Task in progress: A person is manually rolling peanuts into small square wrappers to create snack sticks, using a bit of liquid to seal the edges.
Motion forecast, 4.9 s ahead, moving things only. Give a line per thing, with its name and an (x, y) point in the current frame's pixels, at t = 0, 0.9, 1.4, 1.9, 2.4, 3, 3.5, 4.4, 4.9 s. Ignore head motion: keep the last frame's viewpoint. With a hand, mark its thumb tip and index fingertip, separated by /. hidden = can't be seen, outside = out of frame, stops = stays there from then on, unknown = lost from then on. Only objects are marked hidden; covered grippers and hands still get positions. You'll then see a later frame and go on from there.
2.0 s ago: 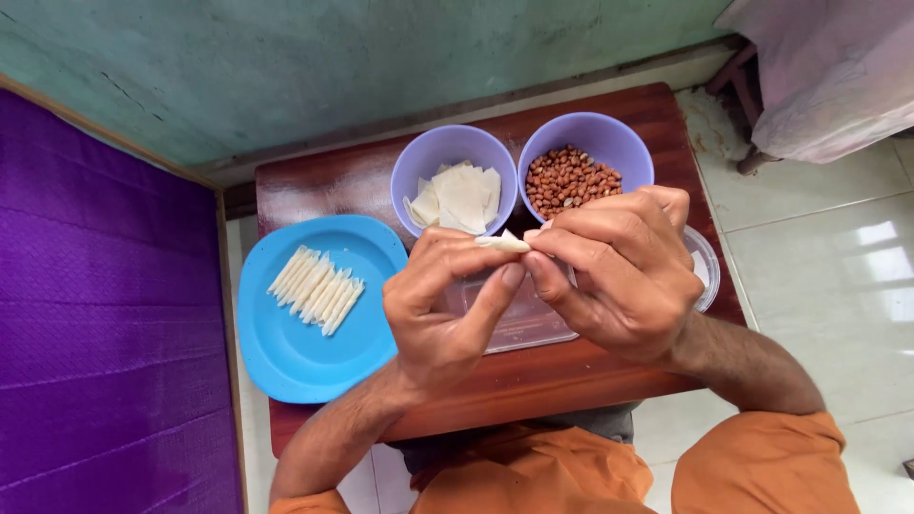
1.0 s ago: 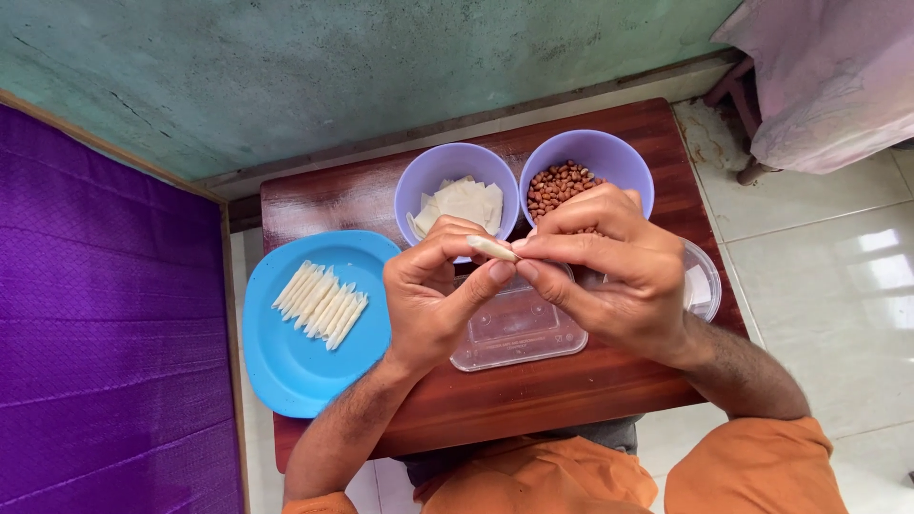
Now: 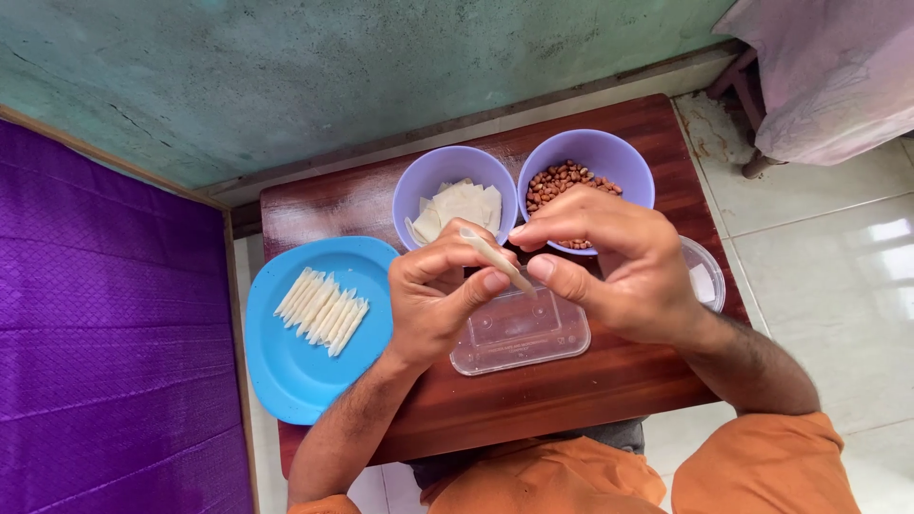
rolled white snack stick: (498, 261) (499, 277) (489, 271) (497, 263) (495, 254) (505, 248) (503, 238) (499, 257) (526, 267)
left hand: (508, 276)/(504, 267) (515, 300)/(504, 291) (518, 296)/(516, 270) (513, 271)/(512, 254) (504, 258)/(504, 249) (506, 252)/(493, 243) (489, 248)/(489, 245) (490, 244)/(477, 257) (509, 274)/(491, 258)
right hand: (532, 263)/(518, 241) (515, 285)/(506, 272) (523, 277)/(513, 253) (513, 262)/(510, 250) (508, 260)/(505, 239) (510, 251)/(517, 246) (517, 252)/(519, 251) (490, 283)/(498, 251) (514, 276)/(513, 257)

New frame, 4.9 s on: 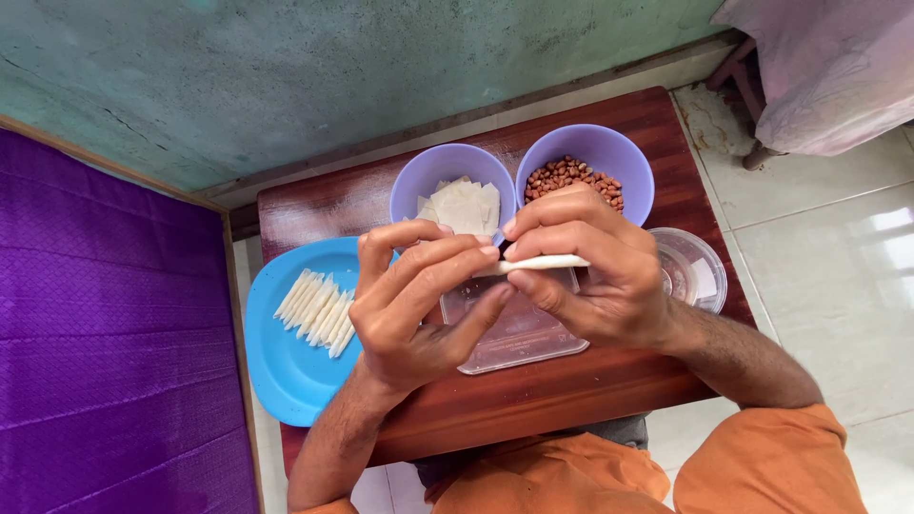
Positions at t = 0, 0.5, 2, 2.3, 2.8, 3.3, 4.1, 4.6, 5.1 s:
rolled white snack stick: (526, 264) (526, 289) (510, 271) (505, 283) (502, 269) (495, 274) (495, 271) (479, 277) (489, 268)
left hand: (508, 272)/(489, 256) (507, 293)/(490, 282) (499, 283)/(494, 286) (513, 292)/(489, 269) (499, 275)/(479, 253) (495, 277)/(468, 262) (500, 282)/(476, 258) (485, 279)/(464, 265) (497, 277)/(470, 257)
right hand: (513, 274)/(512, 255) (514, 296)/(510, 279) (511, 275)/(525, 251) (517, 279)/(522, 248) (513, 282)/(520, 247) (502, 285)/(515, 255) (515, 279)/(526, 247) (493, 290)/(505, 261) (515, 276)/(526, 243)

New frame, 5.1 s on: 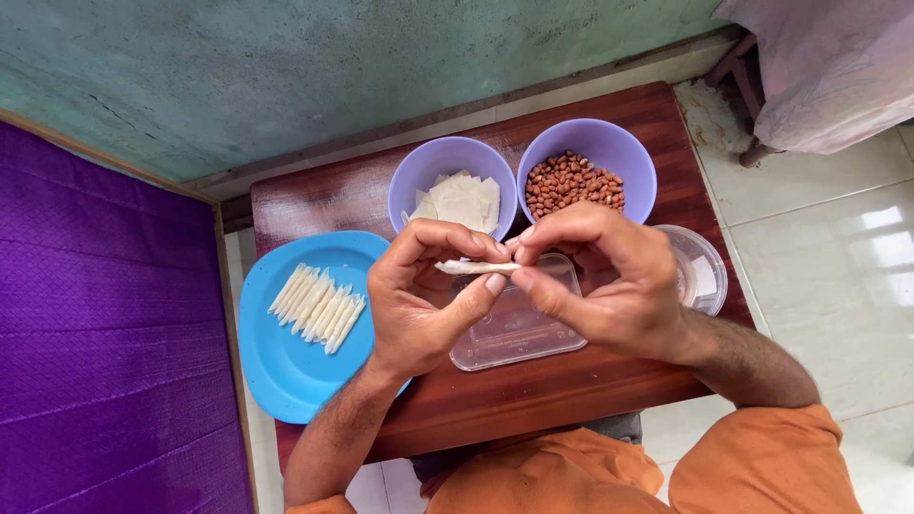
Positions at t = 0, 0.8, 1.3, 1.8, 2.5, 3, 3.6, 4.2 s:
rolled white snack stick: (493, 267) (488, 257) (501, 256) (485, 250) (495, 259) (470, 236) (510, 303) (519, 319)
left hand: (500, 276)/(473, 256) (499, 269)/(478, 237) (512, 285)/(498, 245) (505, 261)/(498, 239) (511, 275)/(505, 240) (474, 248)/(474, 226) (516, 313)/(514, 296) (526, 341)/(523, 325)
right hand: (519, 275)/(531, 241) (509, 270)/(508, 255) (523, 260)/(530, 244) (528, 264)/(510, 242) (517, 268)/(522, 249) (522, 261)/(513, 256) (541, 277)/(530, 236) (541, 295)/(518, 253)

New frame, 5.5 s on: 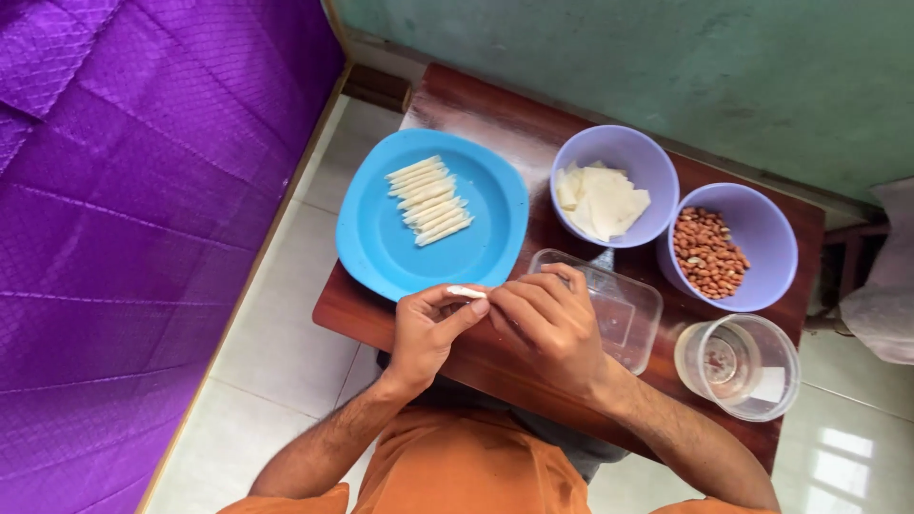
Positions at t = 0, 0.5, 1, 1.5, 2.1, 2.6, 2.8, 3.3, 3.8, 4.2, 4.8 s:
rolled white snack stick: (470, 293) (432, 257) (429, 259) (436, 256) (436, 248) stops
left hand: (492, 304)/(488, 294) (425, 273)/(419, 253) (432, 260)/(433, 251) (431, 262)/(429, 259) (425, 255)/(423, 255) (429, 254)/(424, 256) (426, 251)/(422, 253) (420, 252)/(417, 253) (427, 257)/(422, 256) stops
right hand: (491, 298)/(495, 299) (452, 255)/(453, 252) (446, 261)/(444, 256) (452, 260)/(450, 257) (454, 244)/(454, 242) stops

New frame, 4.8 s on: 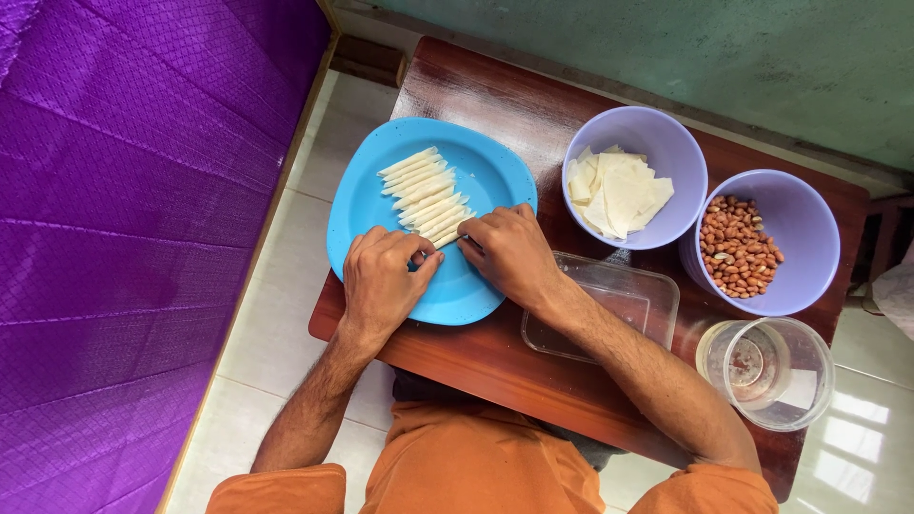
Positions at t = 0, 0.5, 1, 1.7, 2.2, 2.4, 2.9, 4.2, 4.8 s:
white square wrapper: hidden hidden (646, 177) (628, 170) (677, 147) (681, 141) (668, 120) (737, 186) (808, 292)
left hand: (431, 253)/(428, 255) (470, 260)/(458, 264) (572, 218)/(578, 204) (607, 185)/(606, 175) (649, 142)/(663, 130) (657, 140)/(667, 133) (671, 104)/(675, 97) (726, 174)/(732, 148) (771, 345)/(790, 240)
right hand: (463, 241)/(466, 235) (488, 278)/(494, 271) (682, 237)/(686, 224) (626, 205)/(633, 175) (691, 169)/(687, 144) (695, 162)/(690, 144) (684, 168)/(682, 145) (772, 188)/(755, 185) (880, 265)/(888, 229)

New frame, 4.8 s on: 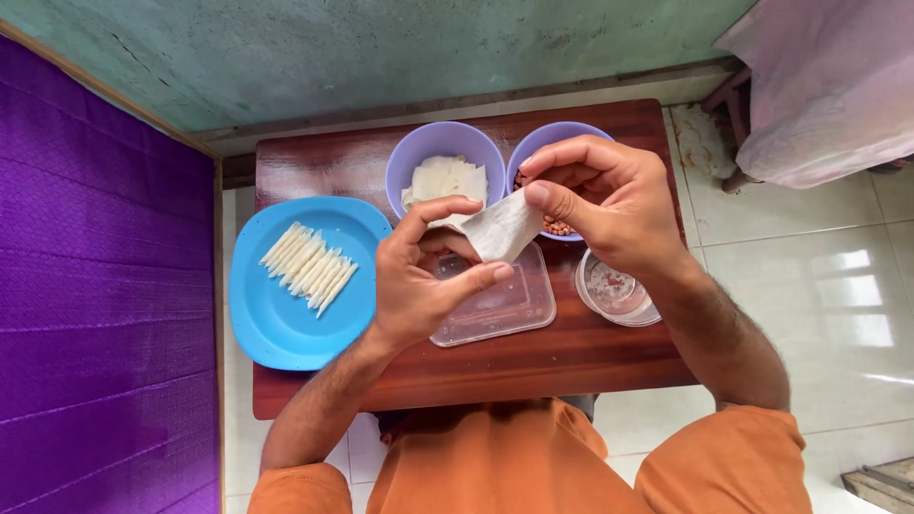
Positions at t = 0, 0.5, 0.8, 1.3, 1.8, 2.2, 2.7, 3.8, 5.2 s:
white square wrapper: (501, 228) (529, 243) (514, 248) (494, 216) (521, 219) (516, 231) (495, 212) (511, 213) (510, 206)
left hand: (507, 274)/(473, 199) (531, 272)/(517, 222) (505, 226)/(504, 229) (475, 205)/(467, 208) (508, 252)/(490, 243) (495, 218)/(491, 220) (467, 201)/(459, 198) (508, 251)/(498, 220) (481, 215)/(468, 182)
right hand: (528, 191)/(526, 164) (550, 208)/(550, 178) (530, 229)/(536, 175) (539, 217)/(534, 167) (559, 179)/(556, 147) (527, 197)/(523, 157) (535, 198)/(534, 152) (552, 187)/(564, 143) (537, 189)/(538, 195)

